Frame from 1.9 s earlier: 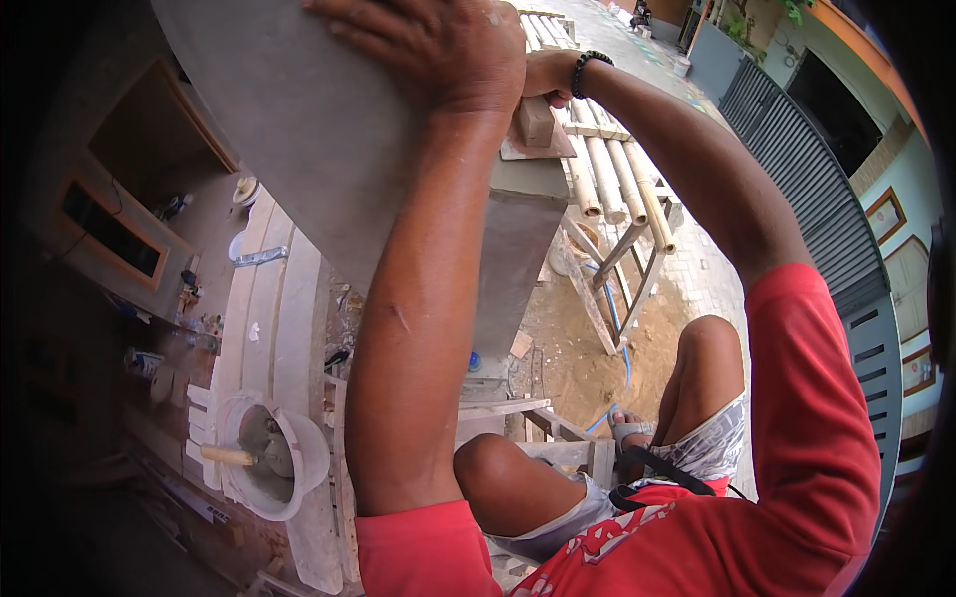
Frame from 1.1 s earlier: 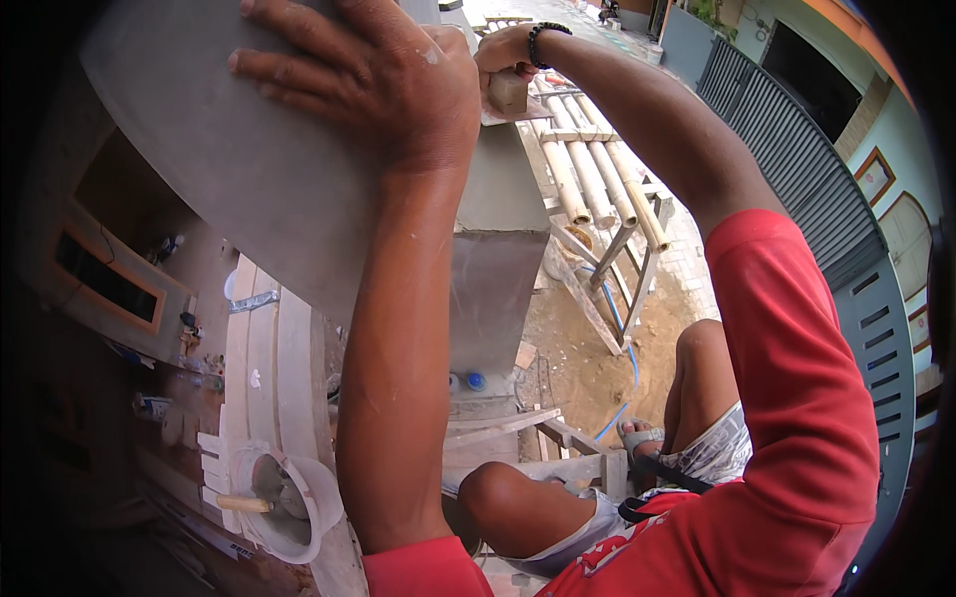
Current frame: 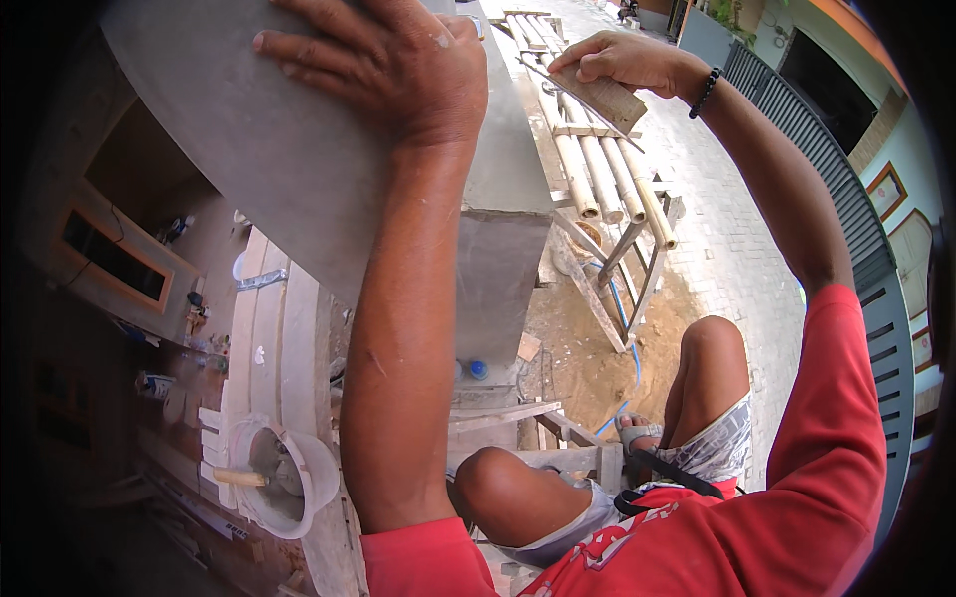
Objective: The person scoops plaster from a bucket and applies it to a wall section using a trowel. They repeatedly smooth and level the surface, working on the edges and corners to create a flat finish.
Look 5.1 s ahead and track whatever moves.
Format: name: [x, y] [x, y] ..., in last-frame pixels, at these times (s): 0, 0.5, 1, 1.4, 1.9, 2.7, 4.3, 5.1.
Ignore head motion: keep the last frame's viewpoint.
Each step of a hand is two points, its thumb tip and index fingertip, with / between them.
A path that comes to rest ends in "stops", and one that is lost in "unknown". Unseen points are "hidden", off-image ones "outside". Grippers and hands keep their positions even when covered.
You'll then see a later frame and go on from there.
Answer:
rectangular plastering trowel with wooden handle: [595, 100] [535, 155] [555, 96] [545, 169] [645, 186] [557, 271] [531, 183] [500, 164]
right hand: [577, 76]/[548, 66] [507, 134]/[518, 137] [525, 72]/[521, 74] [509, 139]/[527, 143] [664, 172]/[632, 136] [555, 253]/[544, 222] [541, 184]/[534, 153] [513, 151]/[498, 123]

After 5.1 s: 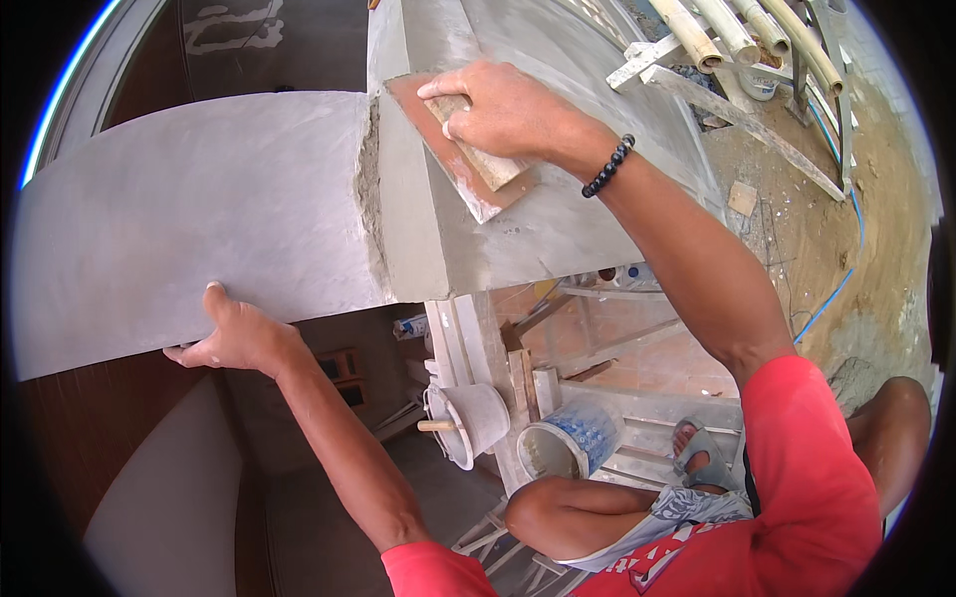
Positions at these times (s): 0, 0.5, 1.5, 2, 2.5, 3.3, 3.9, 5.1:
rectangular plastering trowel with wooden handle: [466, 145] [505, 50] [524, 65] [582, 150] [609, 194] [576, 312] [562, 287] [547, 243]
left hand: [212, 286]/[171, 341] [223, 264]/[178, 332] [224, 260]/[168, 332] [220, 249]/[170, 325] [230, 253]/[180, 326] [218, 271]/[181, 333] [215, 271]/[175, 338] [209, 283]/[174, 343]
right hand: [464, 123]/[433, 93] [502, 46]/[461, 48] [468, 48]/[446, 26] [547, 130]/[524, 102] [590, 184]/[560, 149] [569, 292]/[544, 246] [560, 286]/[528, 236] [549, 223]/[517, 187]

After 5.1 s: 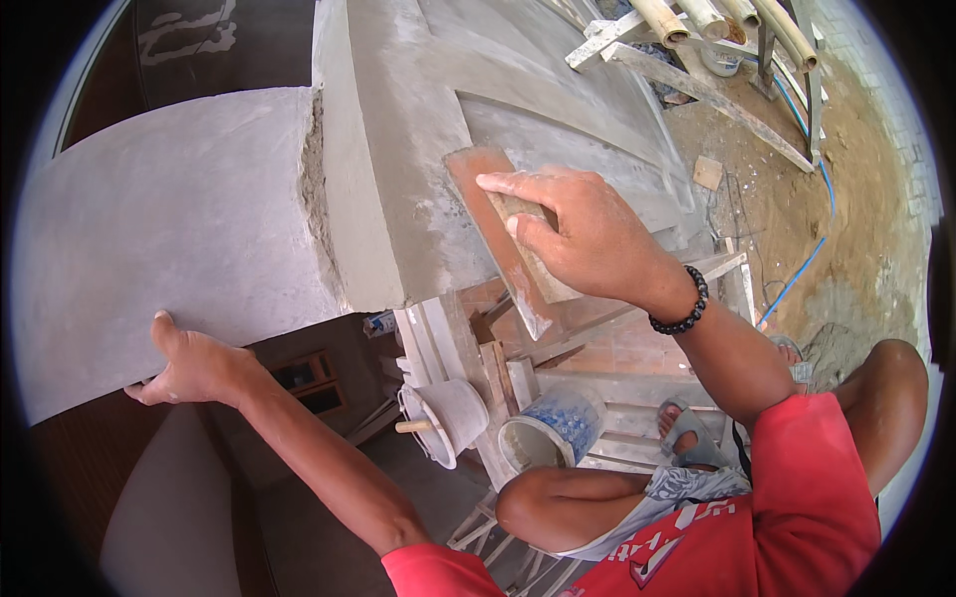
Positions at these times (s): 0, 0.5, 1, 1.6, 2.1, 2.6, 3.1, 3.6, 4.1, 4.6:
rectangular plastering trowel with wooden handle: [511, 239] [515, 145] [401, 7] outside [428, 27] outside outside outside outside [549, 40]
left hand: [161, 313]/[137, 379] [163, 318]/[139, 381] [168, 314]/[137, 375] [175, 289]/[138, 371] [171, 312]/[118, 385] [170, 302]/[126, 380] [163, 296]/[124, 376] [170, 288]/[125, 366] [170, 291]/[127, 367] unknown
right hand: [512, 218]/[475, 180] [522, 125]/[489, 97] outside outside [376, 26]/[370, 29] outside outside outside outside [502, 26]/[473, 10]

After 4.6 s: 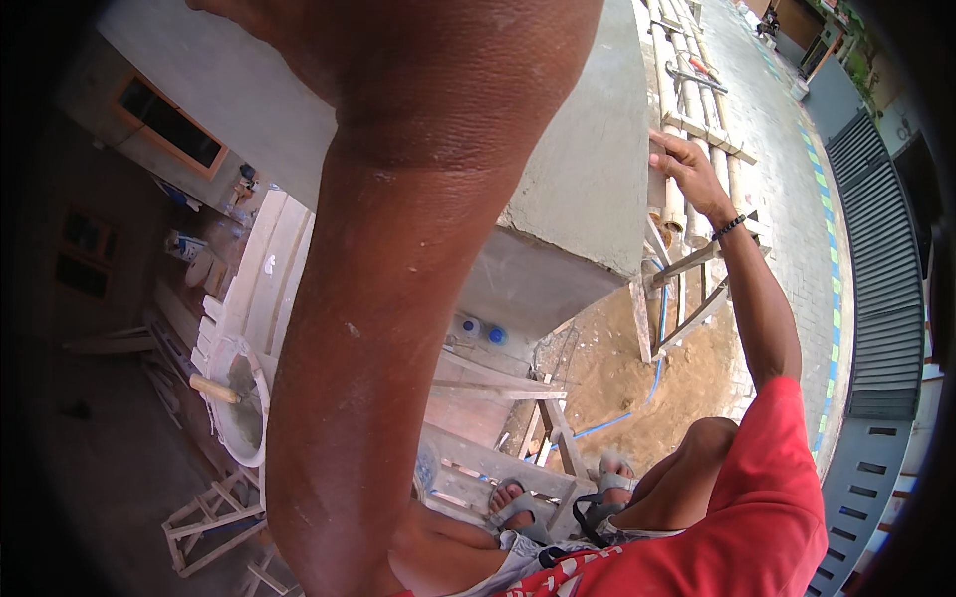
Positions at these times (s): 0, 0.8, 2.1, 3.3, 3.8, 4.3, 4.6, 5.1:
rectangular plastering trowel with wooden handle: [656, 176] [686, 59] [666, 53] [647, 225] [700, 322] [412, 491] [360, 477] [407, 460]
right hand: [648, 142]/[638, 112] [676, 40]/[651, 24] [653, 34]/[625, 29] [665, 199]/[654, 147] [715, 339]/[692, 274] [420, 486]/[405, 472] [352, 484]/[352, 479] [411, 438]/[399, 435]

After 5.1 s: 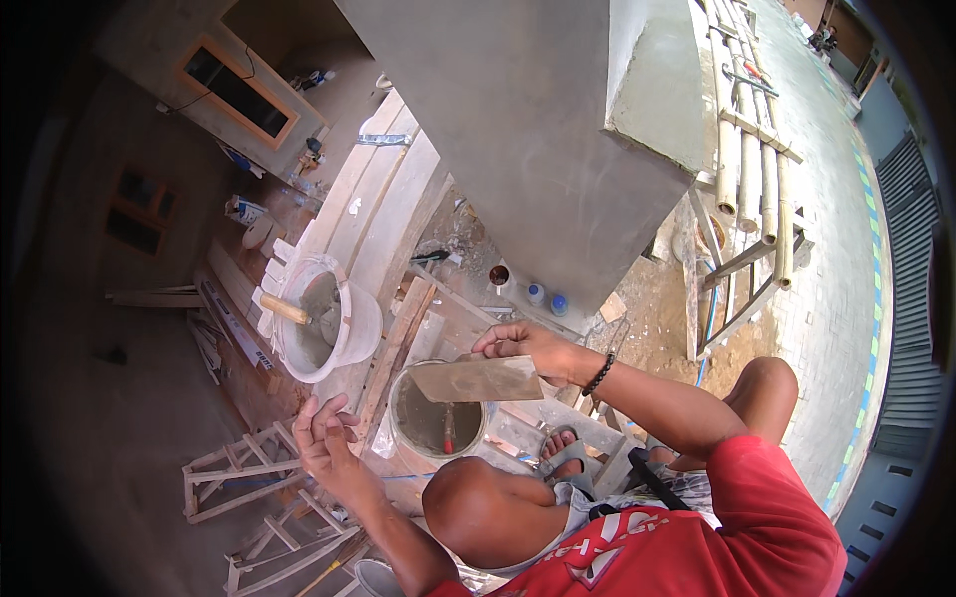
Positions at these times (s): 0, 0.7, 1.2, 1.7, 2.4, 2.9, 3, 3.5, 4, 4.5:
rectangular plastering trowel with wooden handle: [478, 379] [557, 304] [616, 168] [604, 195] [623, 226] [600, 216] [589, 181] [598, 191] [643, 313] [669, 363]
left hand: [334, 416]/[319, 397] [560, 331]/[541, 290] [625, 191]/[617, 142] [616, 225]/[615, 185] [634, 234]/[635, 193] [606, 231]/[598, 191] [597, 221]/[586, 180] [607, 226]/[592, 188] [623, 334]/[615, 268] [638, 351]/[648, 285]
right hand: [486, 355]/[473, 355] [584, 388]/[564, 386] [647, 404]/[632, 387] [656, 409]/[640, 395] [655, 411]/[640, 396] [653, 417]/[637, 403] [653, 417]/[637, 402] [653, 415]/[638, 401] [728, 337]/[720, 319] [682, 374]/[642, 343]

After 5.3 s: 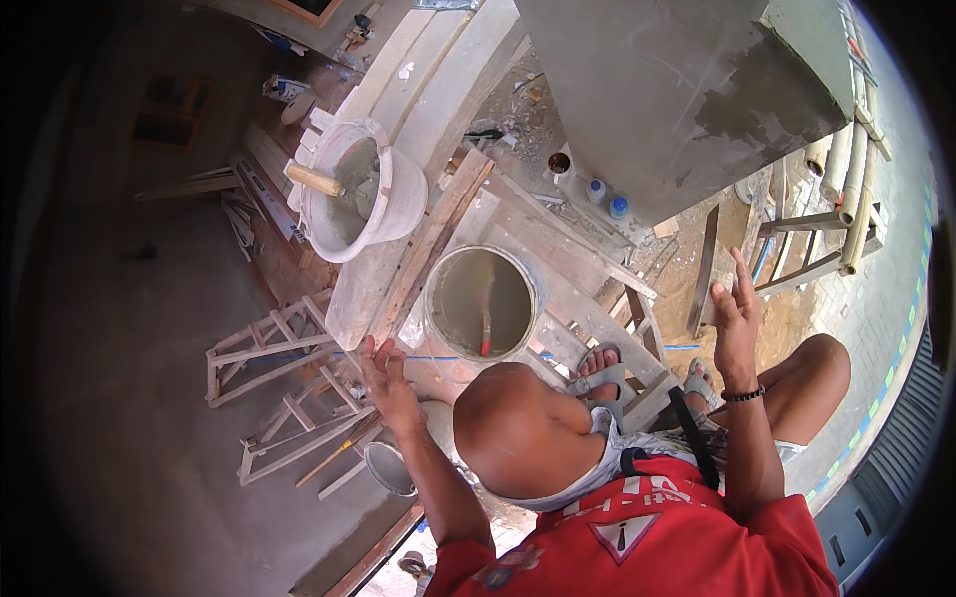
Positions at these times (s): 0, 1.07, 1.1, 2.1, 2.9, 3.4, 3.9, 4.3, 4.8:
rectangular plastering trowel with wooden handle: [710, 275] [454, 197] [448, 201] [409, 223] [417, 225] [425, 191] [744, 331] [797, 219] [803, 188]
left hand: [393, 352]/[366, 338] [402, 249]/[393, 242] [403, 251]/[394, 244] [413, 255]/[400, 250] [410, 253]/[398, 248] [400, 248]/[388, 240] [345, 232]/[359, 228] [329, 229]/[348, 230] [294, 237]/[267, 255]
right hand: [714, 279]/[730, 248] [460, 187]/[461, 174] [443, 194]/[445, 180] [393, 208]/[400, 203] [426, 223]/[418, 211] [438, 165]/[428, 174] [758, 353]/[745, 266] [789, 248]/[810, 185] [795, 213]/[818, 153]

